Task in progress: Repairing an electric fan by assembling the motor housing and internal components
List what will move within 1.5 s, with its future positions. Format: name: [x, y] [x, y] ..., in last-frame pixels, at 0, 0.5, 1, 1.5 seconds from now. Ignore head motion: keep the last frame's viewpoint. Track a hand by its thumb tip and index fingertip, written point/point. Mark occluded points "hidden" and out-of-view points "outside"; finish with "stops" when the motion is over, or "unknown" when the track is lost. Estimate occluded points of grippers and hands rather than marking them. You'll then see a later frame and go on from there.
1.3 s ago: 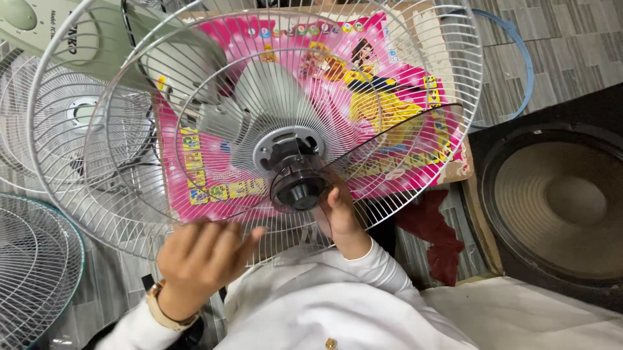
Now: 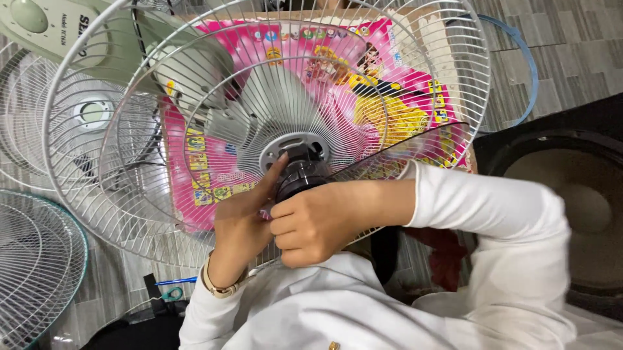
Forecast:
right hand: [283, 255]/[299, 244] [308, 260]/[316, 244] [267, 272]/[303, 246] [280, 228]/[286, 213]

